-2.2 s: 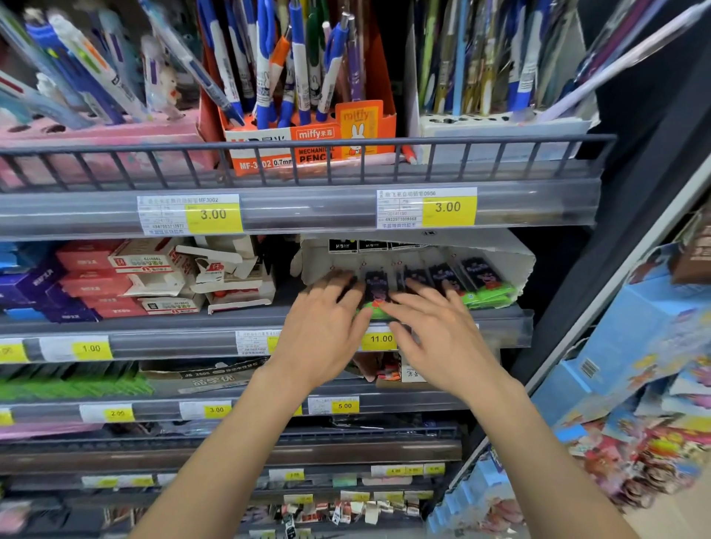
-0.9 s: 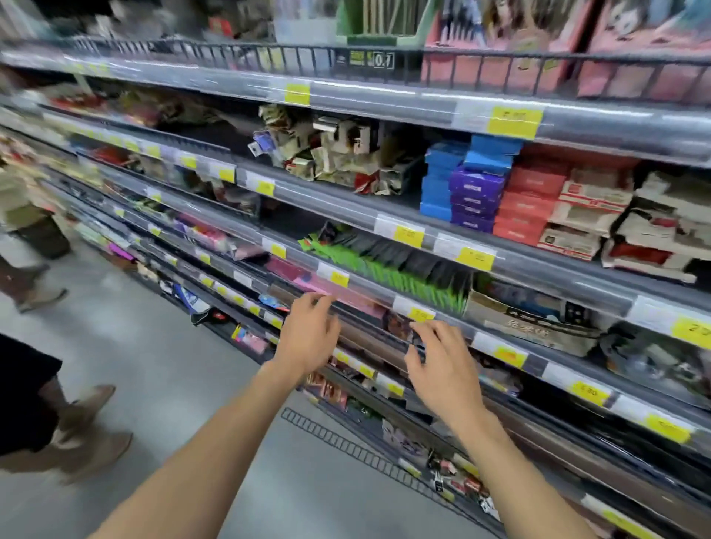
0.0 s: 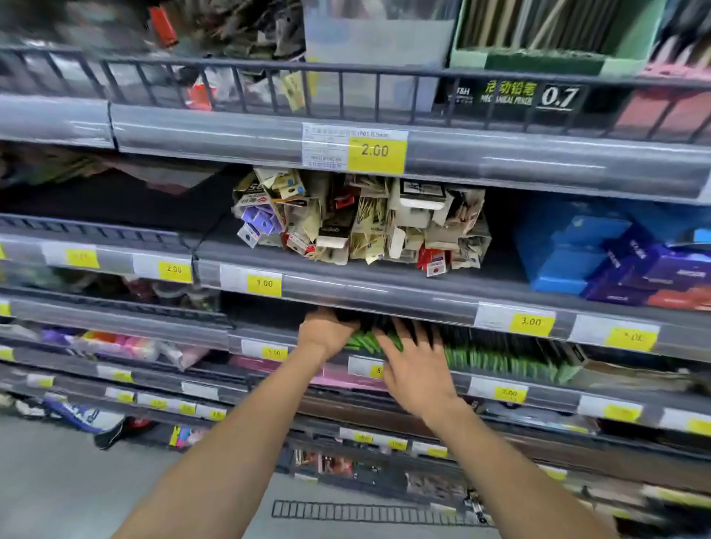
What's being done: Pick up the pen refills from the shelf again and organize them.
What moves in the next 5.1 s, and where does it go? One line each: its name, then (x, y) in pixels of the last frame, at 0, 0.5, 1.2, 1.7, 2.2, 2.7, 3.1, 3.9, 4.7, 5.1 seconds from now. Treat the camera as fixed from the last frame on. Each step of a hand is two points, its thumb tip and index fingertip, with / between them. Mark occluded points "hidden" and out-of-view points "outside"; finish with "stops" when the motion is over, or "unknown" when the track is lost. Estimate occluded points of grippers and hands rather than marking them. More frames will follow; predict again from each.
bunch of green-edged pen refill packs: (361, 333) (338, 330) (300, 343) (287, 356) (290, 373) (381, 468) outside outside outside outside
cartoon pig pen refill pack: hidden hidden hidden hidden hidden (452, 427) outside outside outside outside
left hand: (357, 316)/(342, 323) (350, 315)/(348, 317) (319, 344)/(316, 341) (300, 374)/(303, 355) (308, 383)/(321, 390) (399, 489)/(410, 469) outside outside outside outside
right hand: (385, 366)/(378, 327) (381, 358)/(376, 325) (337, 349)/(337, 350) (323, 367)/(323, 357) (309, 398)/(309, 396) (465, 409)/(473, 406) outside outside outside outside

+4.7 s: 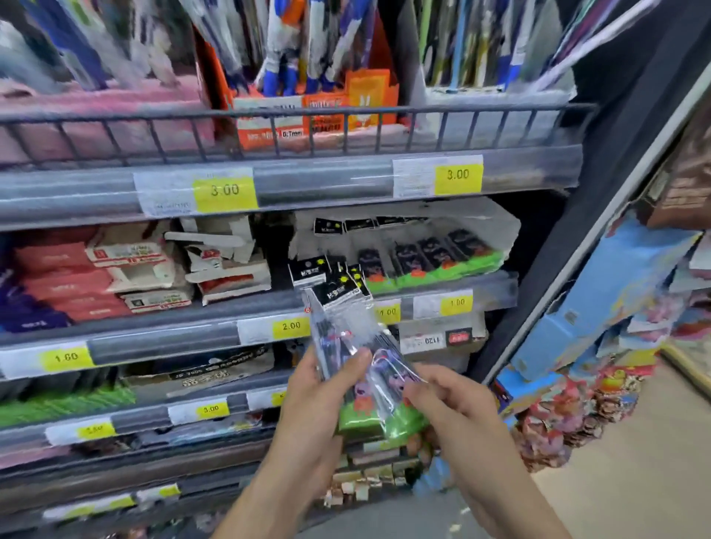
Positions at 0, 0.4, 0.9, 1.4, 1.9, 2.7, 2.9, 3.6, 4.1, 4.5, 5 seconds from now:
bunch of green-edged pen refill packs: (339, 350) (317, 356) (302, 358) (314, 349) (321, 338) (343, 324) (349, 339) (327, 328) (331, 325) (348, 312) (371, 309)
cartoon pig pen refill pack: (375, 358) (350, 257) (332, 261) (338, 256) (332, 260) stops
cartoon pig pen refill pack: hidden (325, 358) (310, 358) (322, 351) (327, 339) (374, 302) (360, 304) (404, 246) (403, 246) (394, 247) (383, 250)
black iooffice pen refill pack: hidden hidden hidden hidden hidden hidden hidden (327, 322) (333, 317) (374, 296) (403, 288)
left hand: (378, 351)/(365, 336) (338, 363)/(331, 347) (323, 363)/(318, 345) (335, 352)/(326, 337) (342, 341)/(333, 326) (372, 330)/(372, 306) (380, 340)/(371, 311) (348, 334)/(338, 314) (325, 325)/(343, 309) (368, 315)/(367, 293) (373, 310)/(363, 284)
right hand: (404, 378)/(389, 372) (360, 259)/(361, 278) (335, 272)/(332, 259) (335, 281)/(349, 286) (335, 269)/(333, 266) (389, 319)/(392, 305) (390, 316)/(385, 297) (383, 252)/(385, 259) (382, 255)/(393, 258) (389, 314)/(392, 287) (424, 302)/(424, 283)

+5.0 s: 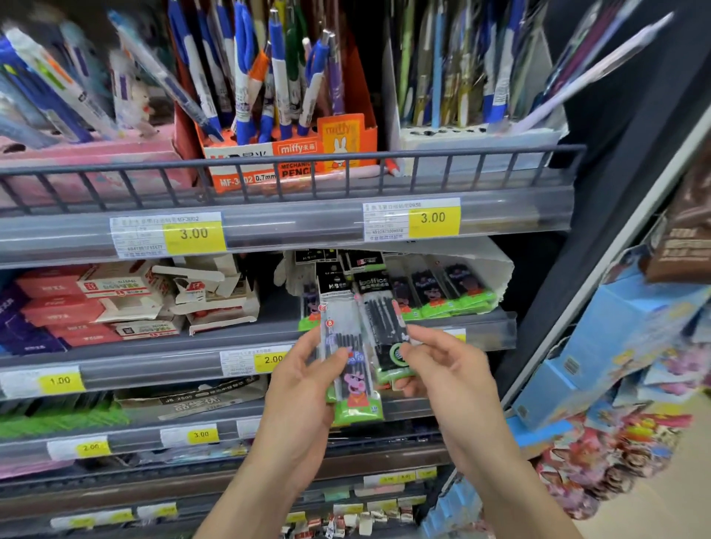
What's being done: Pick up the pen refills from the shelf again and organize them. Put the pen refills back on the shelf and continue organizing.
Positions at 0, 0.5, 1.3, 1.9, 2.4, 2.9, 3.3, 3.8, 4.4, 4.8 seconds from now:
bunch of green-edged pen refill packs: (347, 350) (325, 349) (406, 317) (435, 280) (431, 283) (431, 283) hidden hidden hidden hidden
black iooffice pen refill pack: (383, 328) (403, 280) (399, 279) stops
left hand: (350, 351)/(341, 323) (317, 350)/(327, 333) (406, 315)/(420, 338) (415, 307)/(411, 287) (425, 312)/(411, 297) (246, 396)/(244, 389) outside outside outside outside
right hand: (403, 345)/(406, 324) (406, 287)/(413, 303) (441, 341)/(438, 314) (455, 284)/(455, 292) (448, 298)/(451, 305) (328, 363)/(324, 361) outside outside outside outside

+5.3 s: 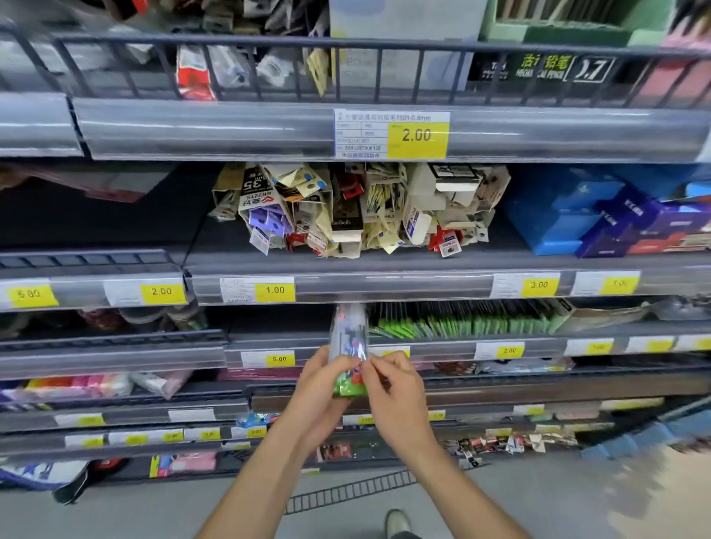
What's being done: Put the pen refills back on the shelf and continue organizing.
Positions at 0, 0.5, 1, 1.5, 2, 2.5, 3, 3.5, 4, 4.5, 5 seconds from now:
bunch of green-edged pen refill packs: (349, 350) (324, 362) (338, 348) (354, 353) (486, 399) outside outside outside outside outside outside
cartoon pig pen refill pack: hidden hidden hidden hidden (506, 405) outside outside outside outside outside outside
left hand: (363, 365)/(362, 351) (337, 379)/(331, 362) (352, 359)/(349, 343) (362, 352)/(374, 356) (504, 425)/(498, 392) outside outside outside outside outside outside
right hand: (366, 363)/(352, 372) (351, 326)/(383, 333) (380, 334)/(385, 331) (369, 391)/(373, 386) (524, 441)/(531, 414) outside outside outside outside outside outside

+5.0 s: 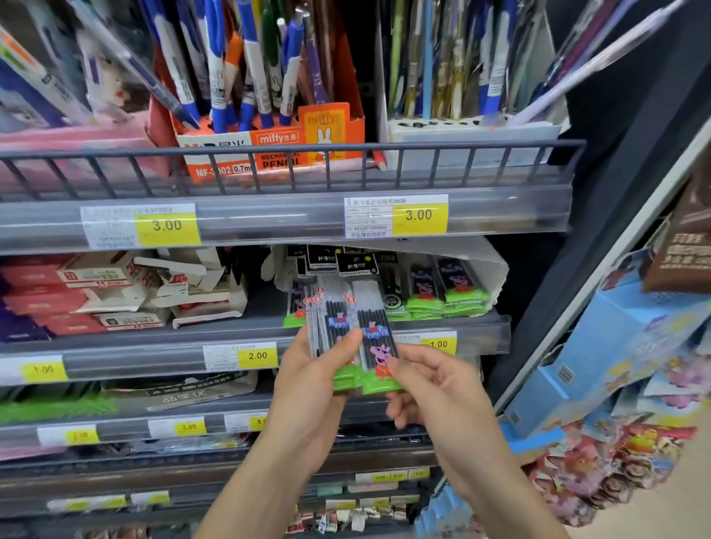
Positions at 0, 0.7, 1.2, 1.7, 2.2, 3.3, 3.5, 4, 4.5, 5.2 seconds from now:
bunch of green-edged pen refill packs: (333, 325) (308, 319) (315, 321) (308, 323) (331, 324) (331, 321) (318, 323) (275, 319) (290, 309) (293, 322)
cartoon pig pen refill pack: (372, 325) (391, 288) stops
cartoon pig pen refill pack: hidden hidden hidden (355, 319) (439, 290) (424, 280) stops
black iooffice pen refill pack: hidden hidden hidden hidden (335, 326) (338, 324) (338, 320) (326, 315) (343, 299) (347, 284)
left hand: (364, 335)/(348, 316) (327, 327)/(328, 315) (309, 336)/(329, 320) (343, 337)/(342, 318) (352, 329)/(356, 316) (321, 327)/(342, 317) (327, 329)/(331, 312) (309, 327)/(313, 329) (313, 323)/(314, 310) (292, 325)/(288, 311)
right hand: (389, 359)/(382, 345) (392, 332)/(396, 306) (395, 309)/(395, 290) (371, 356)/(360, 357) (442, 308)/(441, 319) (434, 303)/(439, 288) (412, 312)/(412, 296) (338, 346)/(353, 310) (354, 317)/(381, 287) (331, 327)/(330, 306)

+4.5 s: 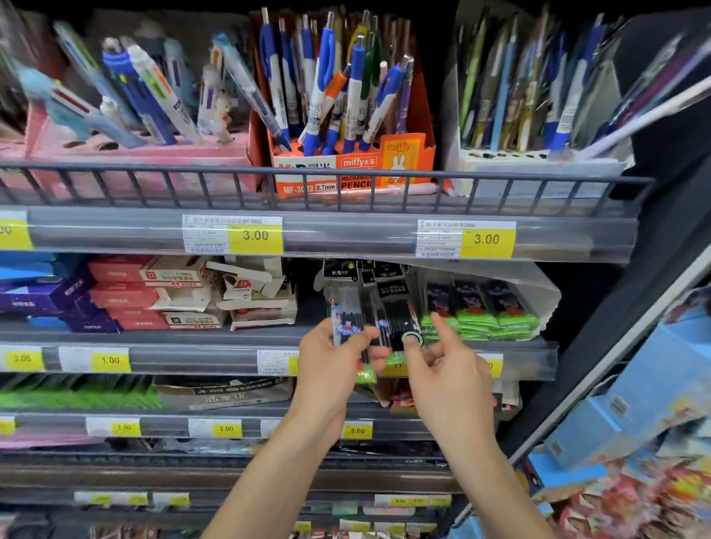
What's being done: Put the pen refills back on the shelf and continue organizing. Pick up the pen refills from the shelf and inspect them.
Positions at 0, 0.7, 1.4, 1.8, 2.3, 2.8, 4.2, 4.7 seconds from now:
bunch of green-edged pen refill packs: (349, 320) (352, 333) (357, 308) (353, 303) (344, 305) hidden hidden hidden
black iooffice pen refill pack: (400, 315) (402, 300) (404, 289) (404, 290) (396, 302) hidden hidden hidden
left hand: (365, 335)/(366, 323) (345, 336)/(343, 322) (353, 349)/(361, 328) (357, 330)/(357, 308) (226, 428)/(236, 414) outside (40, 385)/(33, 391) outside
right hand: (408, 332)/(432, 305) (381, 341)/(380, 320) (400, 332)/(389, 315) (402, 339)/(384, 323) (332, 397)/(321, 393) (3, 470)/(7, 447) outside/(22, 385) outside/(8, 391)

